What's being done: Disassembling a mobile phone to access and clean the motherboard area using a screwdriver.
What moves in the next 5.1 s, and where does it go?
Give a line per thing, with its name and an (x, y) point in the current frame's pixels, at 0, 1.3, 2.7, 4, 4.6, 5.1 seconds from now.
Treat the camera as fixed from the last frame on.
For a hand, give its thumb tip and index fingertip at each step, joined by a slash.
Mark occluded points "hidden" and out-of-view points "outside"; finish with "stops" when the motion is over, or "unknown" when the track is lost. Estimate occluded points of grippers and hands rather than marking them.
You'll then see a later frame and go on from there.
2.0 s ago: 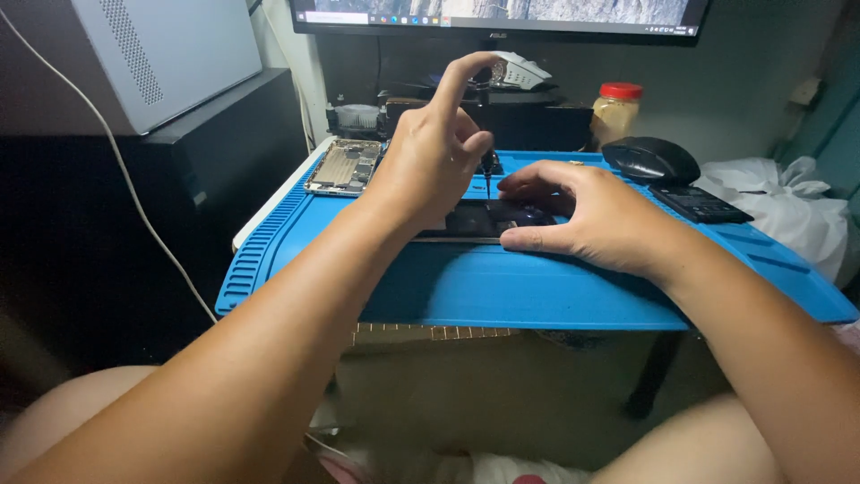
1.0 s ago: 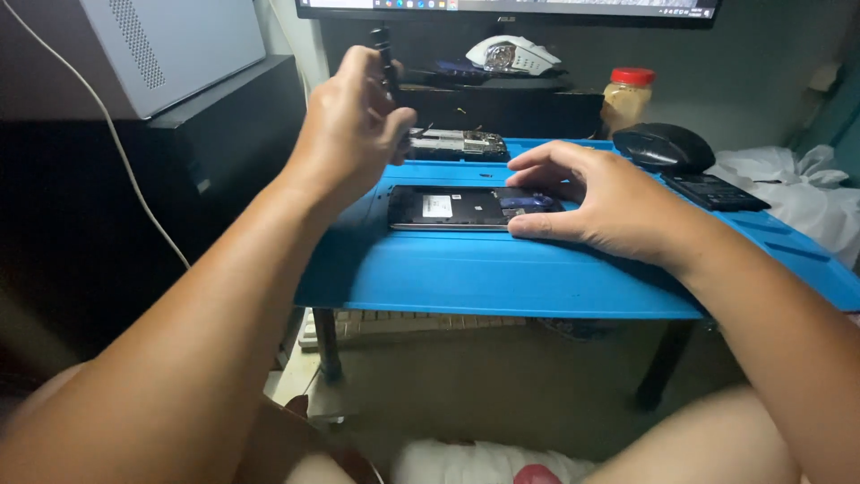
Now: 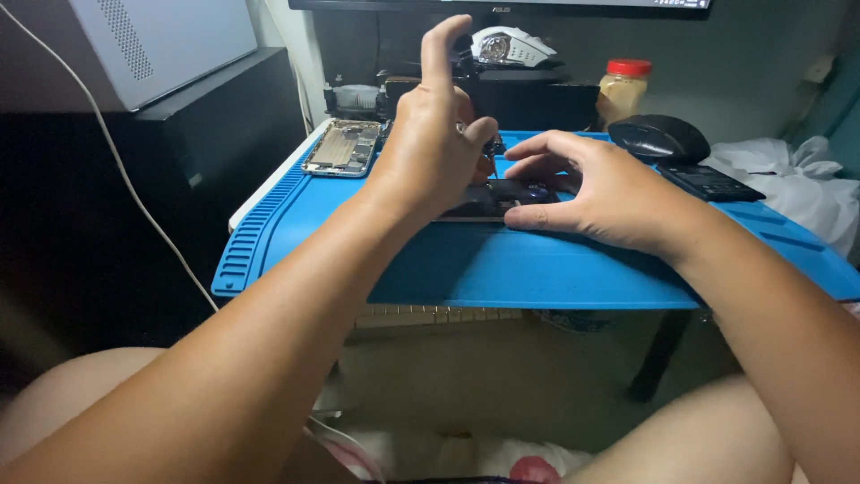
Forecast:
black precision screwdriver: (473, 113) (503, 110) (500, 110) (480, 91) (359, 97) (352, 70)
left hand: (481, 132)/(465, 24) (497, 136)/(518, 32) (502, 138)/(512, 28) (479, 123)/(470, 17) (381, 109)/(355, 82) (379, 81)/(357, 54)

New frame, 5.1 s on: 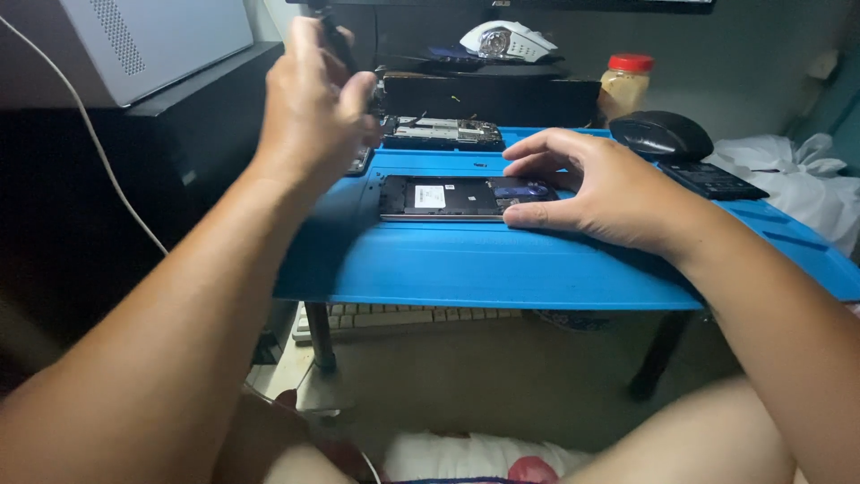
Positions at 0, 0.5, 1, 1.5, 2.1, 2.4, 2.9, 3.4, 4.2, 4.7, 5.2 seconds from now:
black precision screwdriver: (347, 65) (482, 124) (490, 121) (506, 117) (512, 119) (512, 121) (512, 120) (512, 122) (514, 119) (445, 76) (348, 90)
left hand: (375, 76)/(352, 48) (489, 141)/(476, 39) (490, 148)/(496, 40) (499, 122)/(520, 34) (511, 89)/(529, 30) (513, 99)/(531, 30) (514, 100)/(531, 30) (514, 102)/(529, 30) (523, 123)/(532, 29) (470, 104)/(440, 21) (371, 96)/(348, 84)

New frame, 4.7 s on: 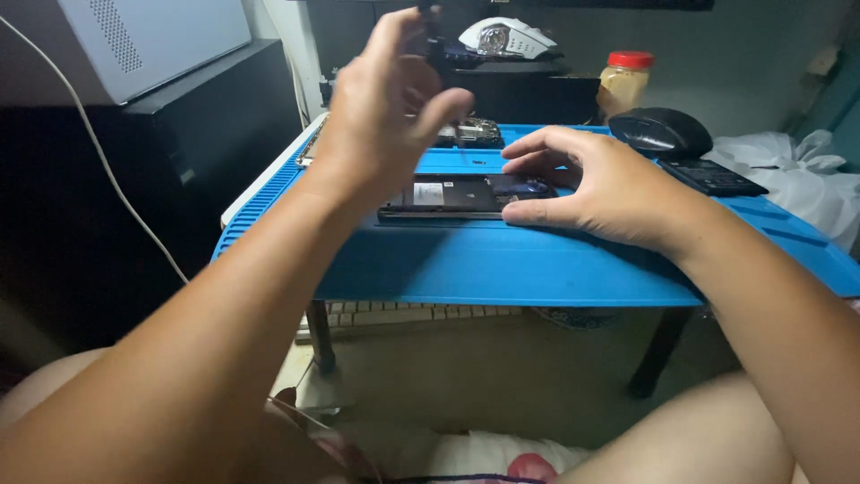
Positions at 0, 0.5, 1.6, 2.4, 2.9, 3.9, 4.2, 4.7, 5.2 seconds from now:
black precision screwdriver: (443, 73) (346, 87) (507, 115) (535, 115) (546, 117) (537, 113) (536, 113) (525, 114) (373, 82)
left hand: (469, 100)/(438, 17) (369, 93)/(346, 82) (520, 133)/(503, 27) (548, 132)/(555, 27) (549, 123)/(565, 21) (533, 120)/(554, 18) (532, 119)/(552, 19) (530, 135)/(535, 14) (393, 92)/(373, 68)
right hand: (508, 218)/(500, 161) (509, 219)/(501, 161) (508, 216)/(505, 168) (508, 215)/(509, 142) (507, 214)/(509, 129) (506, 215)/(512, 133) (508, 214)/(510, 134) (509, 216)/(517, 124) (511, 214)/(518, 121)

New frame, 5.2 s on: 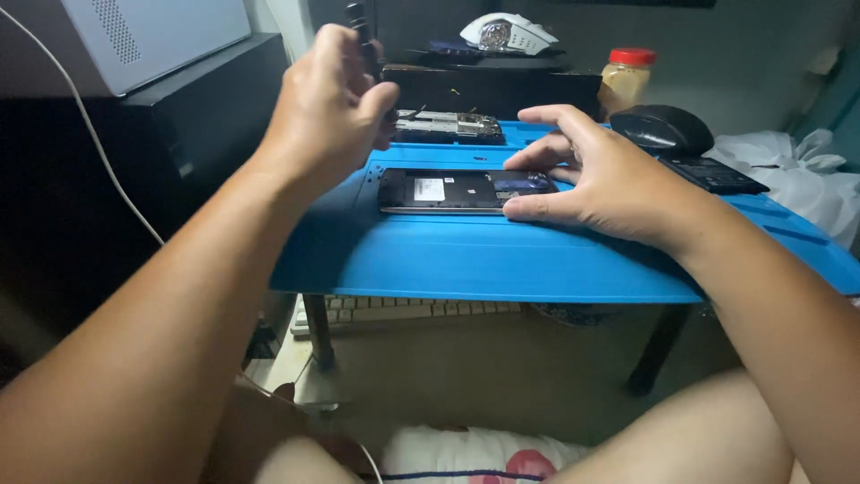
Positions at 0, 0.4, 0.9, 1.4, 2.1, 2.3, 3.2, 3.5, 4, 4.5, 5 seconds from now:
black precision screwdriver: (374, 75) (352, 91) (367, 85) (386, 99) (397, 96) (408, 96) stops
left hand: (394, 86)/(373, 61) (368, 93)/(346, 69) (379, 91)/(345, 16) (399, 105)/(371, 27) (404, 101)/(389, 19) (410, 108)/(408, 11) (420, 62)/(401, 18) (423, 62)/(405, 18) (416, 65)/(405, 17) (412, 62)/(404, 16) (406, 62)/(398, 14)

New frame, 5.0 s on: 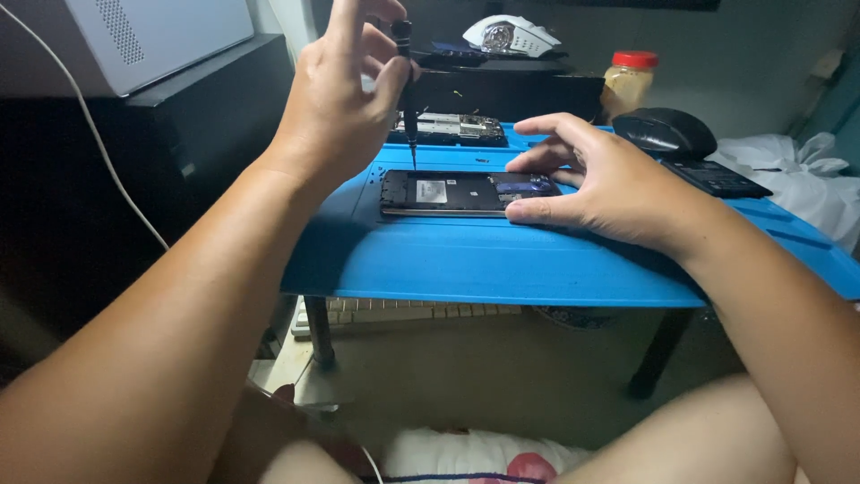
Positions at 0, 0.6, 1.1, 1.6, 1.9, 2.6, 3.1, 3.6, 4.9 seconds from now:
black precision screwdriver: (407, 95) (406, 97) (359, 77) (349, 93) (324, 72) (323, 67) (326, 71) (331, 72) (403, 96)
black phone with white label: (470, 194) (470, 194) (470, 194) (470, 194) (469, 195) (494, 181) (588, 93) (534, 93) (524, 206)
left hand: (407, 64)/(399, 15) (417, 95)/(397, 15) (373, 54)/(354, 52) (362, 64)/(344, 55) (318, 31)/(306, 8) (312, 20)/(306, 4) (317, 23)/(311, 2) (320, 20)/(323, 6) (420, 96)/(385, 20)
right hand: (513, 214)/(513, 133) (514, 215)/(512, 133) (513, 213)/(512, 133) (511, 207)/(510, 139) (508, 210)/(503, 146) (514, 221)/(507, 144) (649, 49)/outside (548, 89)/(542, 79) (521, 209)/(503, 172)

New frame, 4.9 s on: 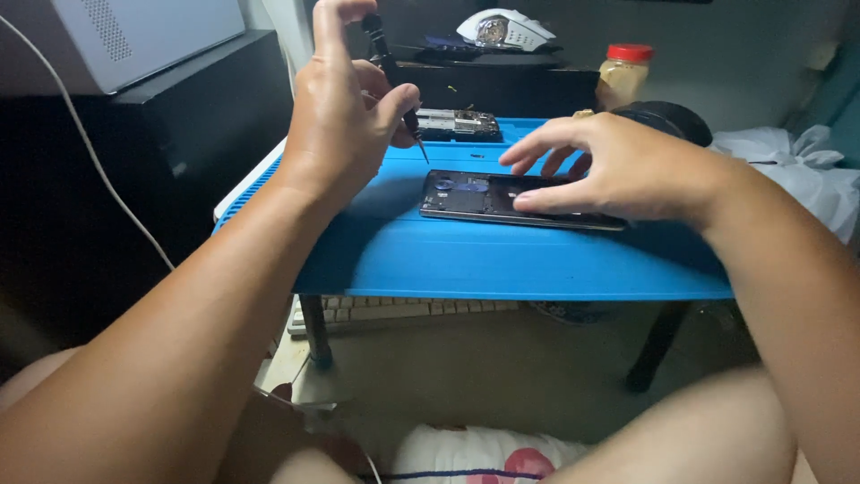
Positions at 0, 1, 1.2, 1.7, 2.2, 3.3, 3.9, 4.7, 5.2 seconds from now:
black precision screwdriver: (398, 90) (416, 93) (408, 93) (417, 92) (422, 92) (420, 93) (423, 92) (421, 92) (414, 90)
left hand: (415, 91)/(378, 13) (421, 99)/(406, 17) (411, 98)/(398, 15) (424, 98)/(407, 11) (422, 77)/(419, 10) (434, 63)/(415, 9) (434, 69)/(421, 7) (433, 70)/(415, 8) (430, 99)/(395, 5)

